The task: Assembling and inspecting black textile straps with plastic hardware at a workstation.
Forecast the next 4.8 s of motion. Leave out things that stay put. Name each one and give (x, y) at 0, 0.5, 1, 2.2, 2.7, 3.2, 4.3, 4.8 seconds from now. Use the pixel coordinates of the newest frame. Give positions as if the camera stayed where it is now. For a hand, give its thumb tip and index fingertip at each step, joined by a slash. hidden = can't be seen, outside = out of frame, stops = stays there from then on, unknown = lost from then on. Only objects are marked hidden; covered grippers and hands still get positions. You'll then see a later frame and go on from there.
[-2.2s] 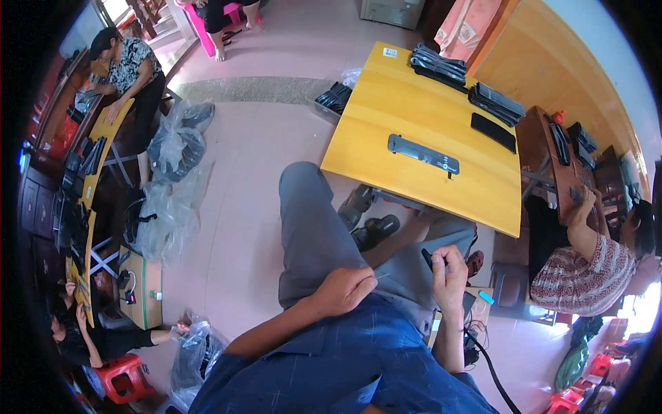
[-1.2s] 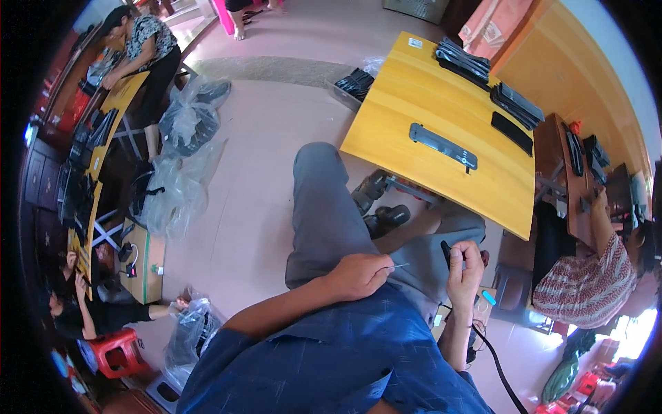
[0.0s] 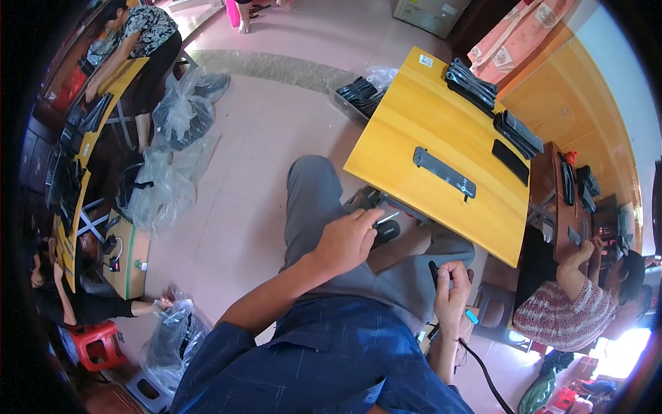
yellow-handled screwdriver: (382, 220) (392, 196) (386, 164) stops
plain black strap with buckle: hidden (439, 258) (444, 248) (435, 240) (432, 250) (436, 279) (435, 277) (442, 274)
left hand: (374, 233)/(380, 217) (388, 204)/(390, 192) (382, 173)/(385, 161) (426, 253)/(412, 254) (421, 260)/(410, 259) (425, 258)/(413, 258) (429, 244)/(412, 257) (431, 234)/(418, 252)

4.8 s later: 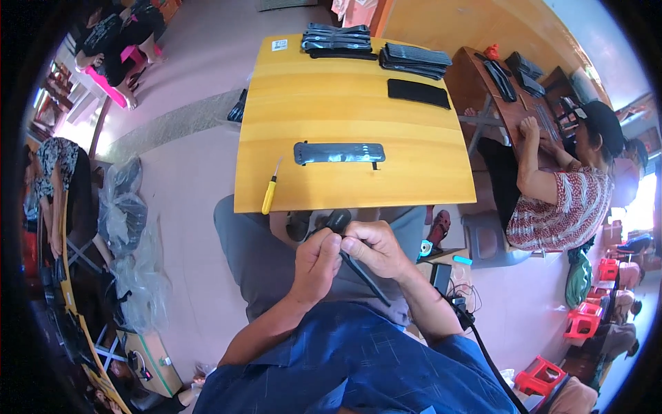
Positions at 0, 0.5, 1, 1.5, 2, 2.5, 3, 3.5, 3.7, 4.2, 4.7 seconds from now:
plain black strap with buckle: (363, 275) (454, 167) (462, 127) (456, 127) (427, 130) (413, 122) stops
gray strap with white logo: (366, 279) (293, 220) (299, 254) (322, 270) (335, 265) (343, 268) (335, 267) (348, 276) (353, 281) (358, 289) (348, 292)
left hand: (337, 236)/(335, 259) (219, 219)/(237, 236) (230, 244)/(244, 261) (265, 250)/(275, 260) (290, 257)/(294, 260) (308, 269)/(311, 264) (310, 279)/(314, 271) (317, 283)/(327, 278) (319, 284)/(330, 279) (320, 286)/(331, 281) (311, 289)/(319, 286)
right hand: (343, 242)/(353, 249) (500, 163)/(489, 170) (498, 131)/(488, 137) (488, 133)/(480, 137) (459, 135)/(457, 143) (474, 172)/(482, 167) (437, 225)/(445, 219) (414, 231)/(429, 220) (416, 231)/(432, 220) (423, 229)/(438, 218) (408, 226)/(426, 216)

